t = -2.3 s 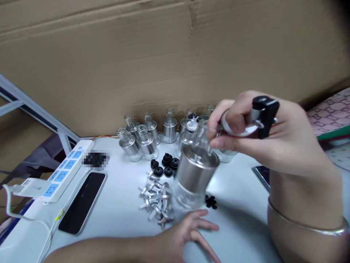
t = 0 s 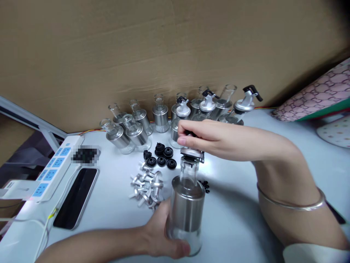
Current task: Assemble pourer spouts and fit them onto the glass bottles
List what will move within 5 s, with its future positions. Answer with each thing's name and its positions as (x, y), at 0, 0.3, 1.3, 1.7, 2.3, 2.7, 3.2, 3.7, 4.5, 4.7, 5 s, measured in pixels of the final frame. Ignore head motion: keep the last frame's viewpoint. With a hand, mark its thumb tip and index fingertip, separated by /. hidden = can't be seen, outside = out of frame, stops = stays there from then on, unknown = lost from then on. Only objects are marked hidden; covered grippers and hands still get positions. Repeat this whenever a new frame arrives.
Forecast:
assembled silver pourer with black lever: (191, 150) (200, 155) (193, 160) (187, 157) (190, 150) (202, 85) (160, 115) (159, 115) (156, 108) stops
glass bottle with steel sleeve: (186, 207) (189, 212) (187, 213) (186, 214) (195, 206) (158, 123) (155, 128) (157, 133) (159, 130) stops
right hand: (175, 140)/(192, 145) (195, 155)/(203, 157) (193, 164)/(201, 161) (186, 182)/(177, 159) (188, 177)/(167, 135) (179, 102)/(193, 21) (160, 129)/(147, 102) (158, 127)/(148, 101) (148, 149)/(145, 152) (147, 162)/(146, 165) (147, 162)/(147, 166)

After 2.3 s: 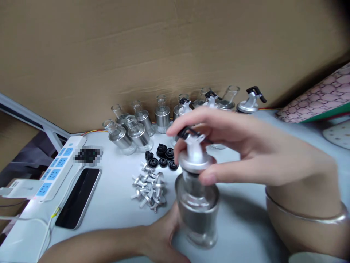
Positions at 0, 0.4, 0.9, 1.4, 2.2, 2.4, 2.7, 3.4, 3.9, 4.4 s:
assembled silver pourer with black lever: (194, 152) (206, 87) (163, 116) (161, 116) (158, 109) stops
glass bottle with steel sleeve: (198, 208) (161, 124) (157, 129) (159, 134) (161, 131) stops
silver spout body: hidden hidden hidden hidden hidden hidden hidden (183, 184) (189, 201) (187, 191)
left hand: outside/(210, 221) outside/(212, 222) outside/(215, 228) outside/(212, 222) (205, 261)/(208, 216) (205, 260)/(209, 217) (205, 249)/(209, 216) (193, 209)/(199, 211) (189, 197)/(201, 224) (190, 198)/(195, 220)
right hand: (192, 179)/(171, 136) (184, 104)/(199, 25) (163, 130)/(150, 104) (161, 128)/(150, 103) (150, 150)/(148, 153) (149, 163)/(148, 166) (149, 163)/(149, 167) (183, 180)/(180, 175) (186, 189)/(183, 192) (187, 176)/(187, 185)

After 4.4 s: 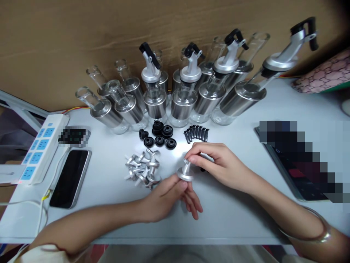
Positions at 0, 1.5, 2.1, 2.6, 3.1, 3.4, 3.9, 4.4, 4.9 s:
small black spout cap: hidden hidden (199, 147) (191, 156) (193, 153) (190, 157) (192, 158) (196, 163) hidden
left hand: (189, 179)/(192, 198) (189, 180)/(190, 194) (189, 181)/(190, 195) (188, 179)/(189, 194) (184, 176)/(186, 192) (185, 178)/(186, 194) (186, 179)/(184, 195) (187, 181)/(186, 198) (195, 186)/(195, 209)
right hand: (186, 156)/(185, 165) (190, 153)/(187, 153) (199, 148)/(196, 149) (193, 159)/(189, 158) (193, 154)/(187, 153) (191, 157)/(187, 156) (191, 155)/(183, 157) (193, 162)/(185, 164) (198, 161)/(190, 167)

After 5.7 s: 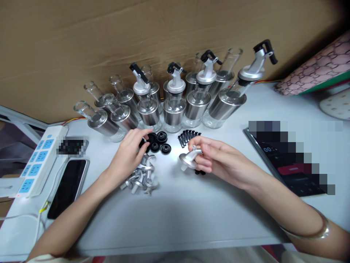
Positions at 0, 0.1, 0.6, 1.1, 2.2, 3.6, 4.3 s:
silver spout body: (188, 159) (188, 159) (189, 157) (190, 154) (184, 170) (182, 178) (181, 175)
black round rubber stopper: (151, 136) (151, 136) (144, 138) (142, 140) (175, 180) (173, 189) (173, 174)
left hand: (148, 141)/(153, 132) (147, 141)/(153, 133) (147, 142)/(148, 131) (146, 142)/(148, 125) (174, 191)/(183, 163) (176, 194)/(183, 182) (173, 179)/(176, 162)
right hand: (199, 145)/(191, 151) (199, 145)/(191, 151) (199, 144)/(191, 150) (200, 142)/(194, 147) (191, 160)/(185, 165) (183, 166)/(182, 173) (181, 170)/(180, 181)

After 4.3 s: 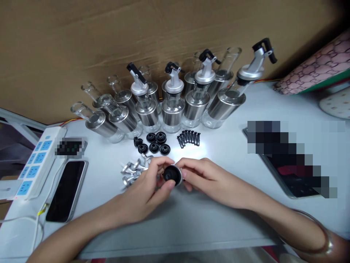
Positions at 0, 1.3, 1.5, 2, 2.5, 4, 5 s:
silver spout body: (179, 176) hidden hidden (172, 179) hidden (166, 170) (167, 168)
black round rubber stopper: (172, 175) (175, 178) (175, 178) (172, 187) (171, 188) (165, 176) (164, 177)
black plastic lever: (180, 142) (180, 142) (180, 142) (180, 142) (180, 142) (180, 142) (182, 151)
left hand: (171, 180)/(174, 163) (173, 176)/(177, 172) (173, 175)/(176, 174) (167, 193)/(170, 187) (166, 199)/(169, 188) (167, 180)/(176, 169) (165, 183)/(167, 150)
right hand: (179, 171)/(179, 182) (176, 182)/(177, 176) (171, 184)/(175, 178) (174, 194)/(175, 188) (177, 200)/(174, 190) (181, 167)/(173, 169) (185, 157)/(187, 158)

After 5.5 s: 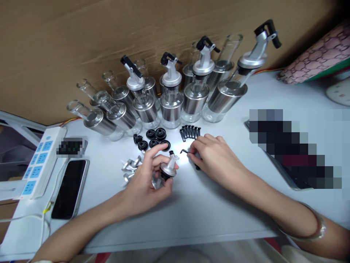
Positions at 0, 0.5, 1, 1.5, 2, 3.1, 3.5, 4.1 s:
silver spout body: (170, 167) (172, 170) (168, 167) (170, 167) (169, 170) (168, 170) (168, 172) (164, 175)
black round rubber stopper: (166, 175) (168, 177) (165, 175) (167, 175) (166, 177) (164, 177) (161, 180) (156, 182)
black plastic lever: (185, 151) (179, 150) (177, 149) (177, 148) (176, 155) (176, 151) (176, 157) (174, 164)
left hand: (168, 179)/(170, 147) (172, 183)/(171, 151) (170, 181)/(168, 147) (173, 182)/(168, 147) (172, 184)/(172, 150) (170, 185)/(167, 148) (166, 186)/(177, 149) (166, 188)/(173, 154)
right hand: (191, 151)/(193, 154) (182, 154)/(189, 157) (180, 156)/(193, 158) (179, 156)/(190, 159) (178, 161)/(187, 164) (179, 159)/(188, 163) (175, 168)/(177, 157) (176, 176)/(179, 163)

